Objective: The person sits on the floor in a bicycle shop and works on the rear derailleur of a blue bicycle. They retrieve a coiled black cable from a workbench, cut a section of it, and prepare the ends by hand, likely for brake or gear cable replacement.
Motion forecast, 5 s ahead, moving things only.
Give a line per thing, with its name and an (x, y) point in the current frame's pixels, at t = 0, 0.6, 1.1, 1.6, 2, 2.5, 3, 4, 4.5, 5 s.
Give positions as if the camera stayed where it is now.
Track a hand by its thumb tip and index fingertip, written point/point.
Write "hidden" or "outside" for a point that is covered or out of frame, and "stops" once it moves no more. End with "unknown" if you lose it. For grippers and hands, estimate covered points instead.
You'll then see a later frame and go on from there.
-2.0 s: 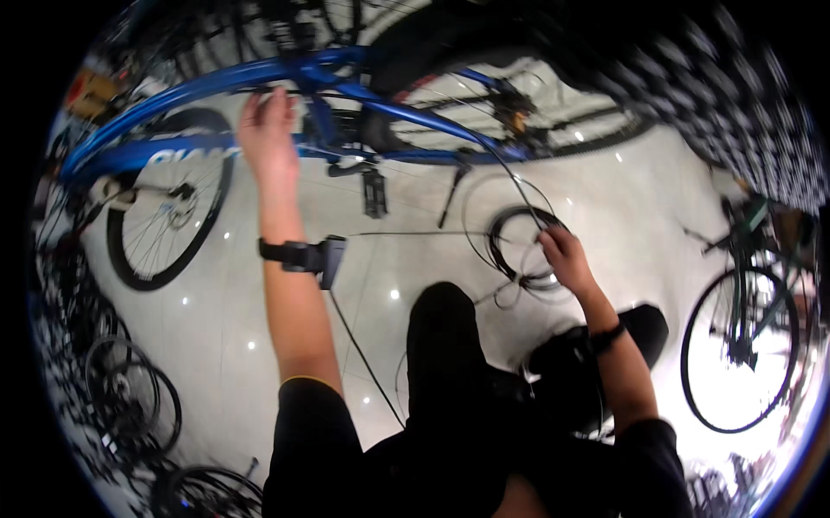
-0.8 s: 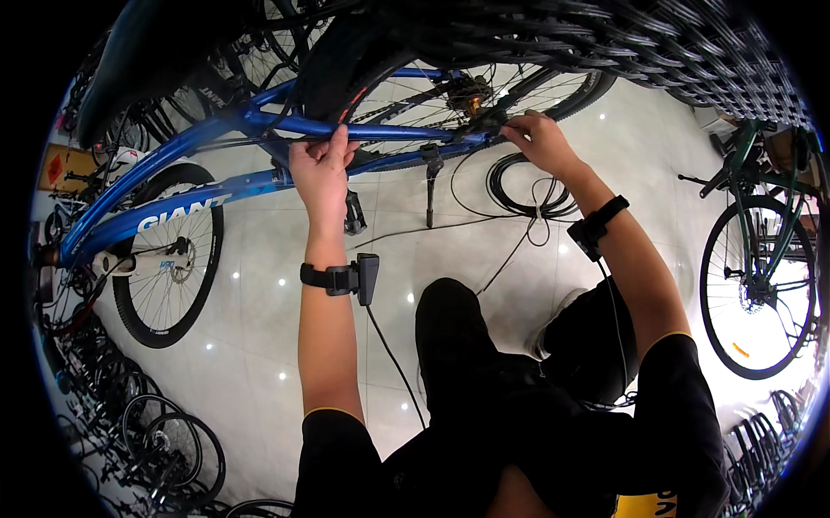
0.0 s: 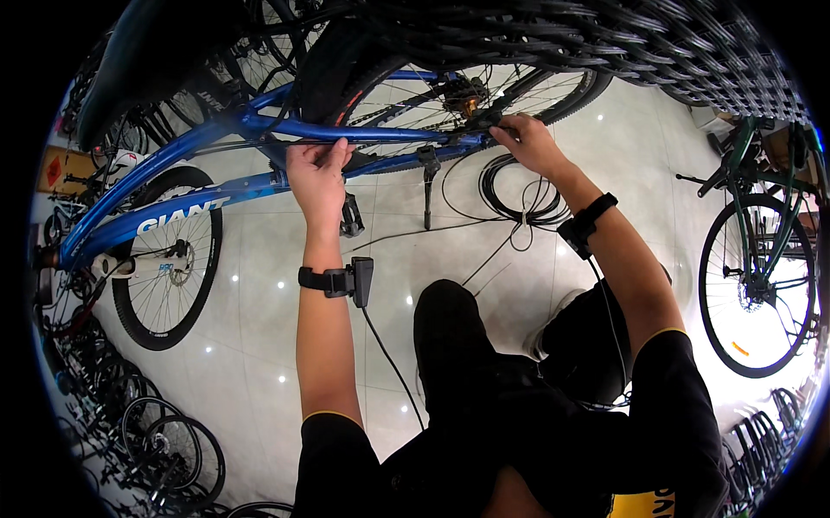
blue-handled cable cutters: hidden hidden hidden (459, 387) (459, 387) (459, 387) (450, 367) (498, 351) (516, 382) (501, 351)
left hand: (343, 138)/(326, 138) (453, 202)/(437, 180) (571, 294)/(564, 286) (466, 307)/(460, 302) (436, 334)/(432, 331) (458, 359)/(451, 354) (448, 331)/(441, 329) (452, 318)/(445, 318) (479, 328)/(474, 328) (470, 308)/(465, 308)
right hand: (494, 131)/(499, 128) (552, 193)/(561, 196) (578, 290)/(584, 280) (478, 298)/(479, 285) (486, 389)/(494, 380) (451, 366)/(451, 366) (447, 346)/(446, 353) (491, 341)/(496, 331) (503, 368)/(487, 335) (498, 355)/(478, 315)

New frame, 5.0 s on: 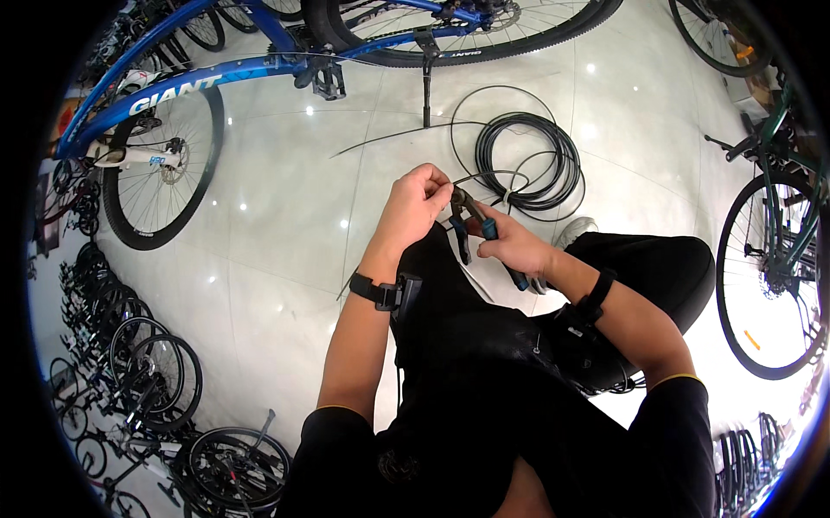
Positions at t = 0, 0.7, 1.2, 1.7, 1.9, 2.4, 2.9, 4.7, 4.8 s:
length of black cable housing: hidden hidden (408, 239) (365, 253) (379, 251) (397, 274) hidden (528, 148) (536, 140)
blue-handled cable cutters: (480, 229) (483, 227) (508, 235) (511, 220) (514, 256) (504, 259) stops
left hand: (452, 186)/(447, 187) (450, 191)/(448, 191) (436, 219)/(435, 223) (392, 222)/(391, 223) (383, 250)/(388, 246) (386, 276)/(394, 269) (365, 309)/(361, 307) (423, 162)/(405, 103) (409, 156)/(389, 104)
right hand: (482, 254)/(465, 205) (483, 244)/(469, 198) (494, 235)/(501, 242) (514, 233)/(526, 234) (512, 267)/(524, 251) (397, 283)/(379, 268) unknown

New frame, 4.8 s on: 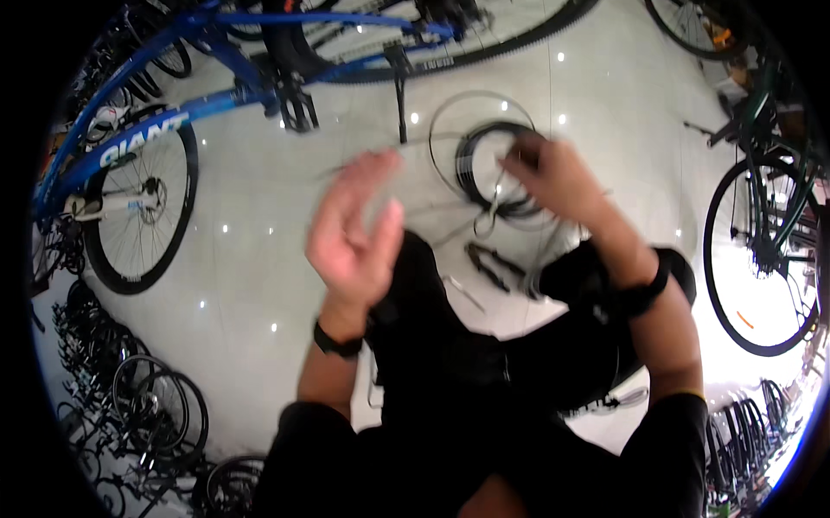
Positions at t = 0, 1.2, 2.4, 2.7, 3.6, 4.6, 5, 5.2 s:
length of black cable housing: (519, 168) (573, 180) (490, 269) (501, 283) (493, 287) (512, 259) (397, 247) (404, 227)
thin steel inner cable: hidden (313, 279) (411, 301) (429, 314) (418, 323) (323, 306) (270, 316) (279, 314)
left hand: (392, 212)/(364, 157) (309, 275)/(305, 268) (407, 312)/(406, 306) (420, 324)/(417, 317) (406, 331)/(405, 323) (431, 300)/(409, 308) (300, 311)/(300, 317) (325, 297)/(321, 293)
right hand: (498, 165)/(507, 169) (574, 100)/(568, 108) (490, 240)/(479, 261) (449, 305)/(435, 302) (431, 317)/(421, 313) (444, 310)/(453, 290) (513, 188)/(516, 180) (502, 169)/(502, 163)

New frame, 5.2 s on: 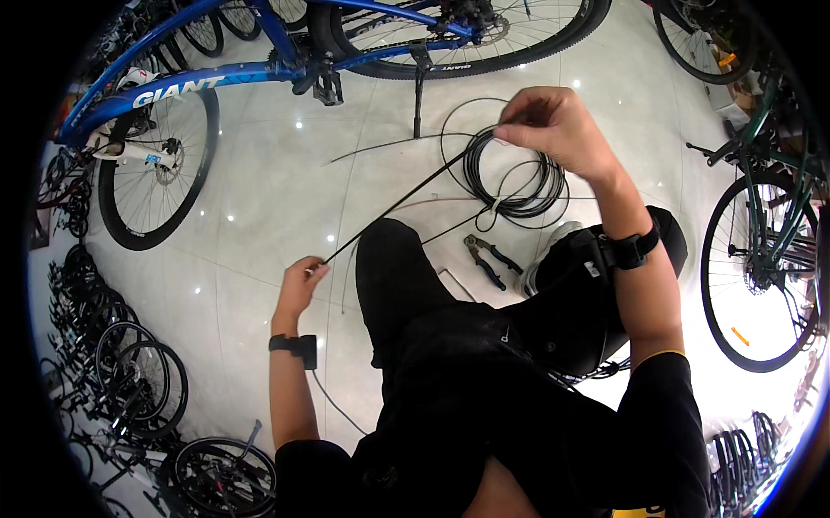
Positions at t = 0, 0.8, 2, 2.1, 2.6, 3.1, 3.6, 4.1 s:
length of black cable housing: (412, 193) (516, 193) (502, 169) (530, 171) (562, 214) (576, 209) (575, 243) (565, 191)
thin steel inner cable: (280, 269) (423, 196) (409, 199) (417, 203) (475, 244) (371, 254) (298, 286) (292, 313)
left hand: (327, 264)/(323, 261) (412, 202)/(406, 194) (399, 204)/(390, 201) (407, 207)/(399, 205) (467, 248)/(464, 244) (435, 264)/(435, 257) (311, 327)/(309, 322) (277, 355)/(276, 351)
right hand: (504, 133)/(505, 131) (449, 191)/(442, 180) (461, 185)/(455, 175) (467, 187)/(461, 177) (504, 234)/(493, 226) (511, 227)/(509, 219) (525, 268)/(527, 259) (528, 199)/(531, 200)

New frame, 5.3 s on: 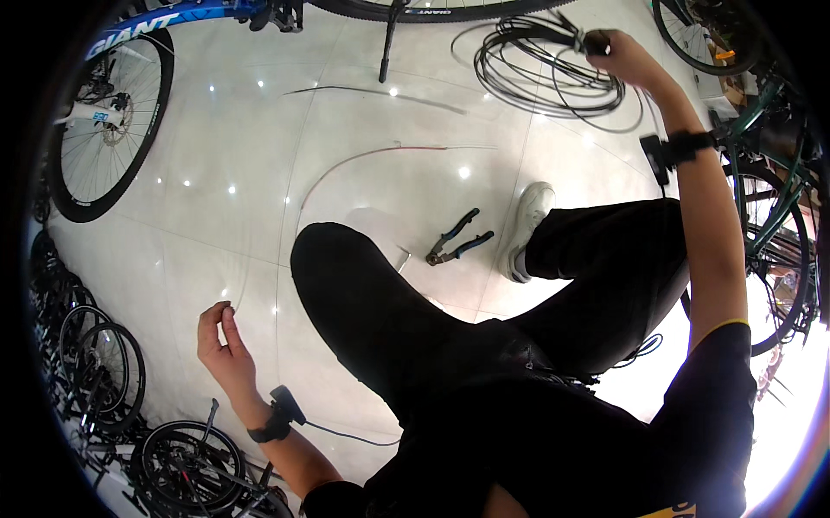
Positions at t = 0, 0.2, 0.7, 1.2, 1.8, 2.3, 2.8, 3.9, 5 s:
coil of black cable housing: (547, 65) (531, 98) (476, 173) (479, 169) (479, 169) (479, 169) (479, 169) hidden hidden
length of black cable housing: hidden hidden hidden (645, 97) (781, 301) hidden hidden hidden hidden
thin steel inner cable: (244, 265) (242, 254) (190, 329) (228, 329) (290, 327) (369, 206) hidden hidden hidden
left hand: (225, 311)/(226, 305) (224, 308)/(224, 303) (205, 387)/(200, 381) (424, 367)/(413, 339) (359, 414)/(349, 387) (408, 382)/(391, 357) (659, 285)/(636, 252) unknown
right hand: (588, 57)/(586, 45) (563, 89)/(559, 75) (467, 207)/(469, 187) (658, 70)/(655, 80) (804, 284)/(792, 290) unknown

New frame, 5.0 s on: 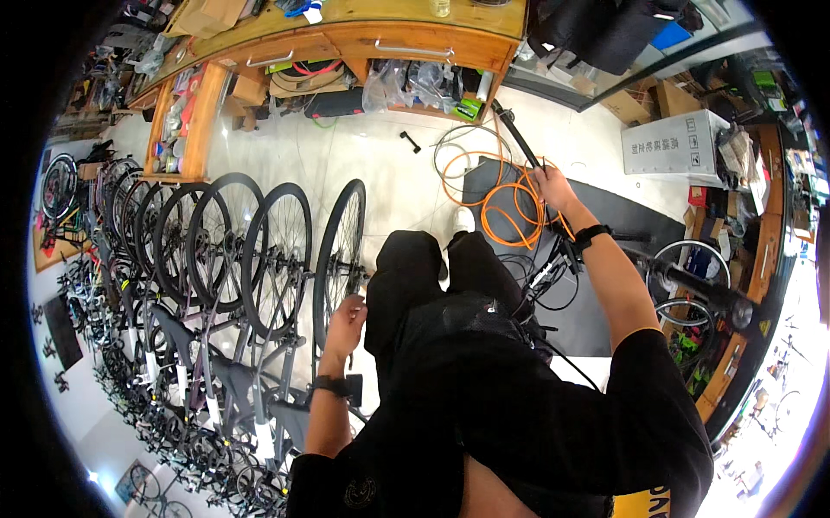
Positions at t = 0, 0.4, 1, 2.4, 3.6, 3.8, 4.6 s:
length of black cable housing: (542, 175) (514, 140) hidden (415, 241) (404, 409) (407, 408) (423, 441)
thin silver wire: (460, 140) (460, 140) (459, 139) (394, 266) (432, 450) (453, 460) outside
left hand: (366, 310)/(364, 300) (396, 224)/(380, 203) (395, 205)/(367, 166) (379, 317)/(373, 314) (445, 492)/(452, 489) (472, 510)/(475, 507) outside
right hand: (534, 169)/(537, 182) (505, 136)/(508, 142) (468, 141)/(471, 130) (473, 182)/(447, 189) (399, 409)/(399, 407) (412, 414)/(413, 412) (427, 441)/(428, 437)

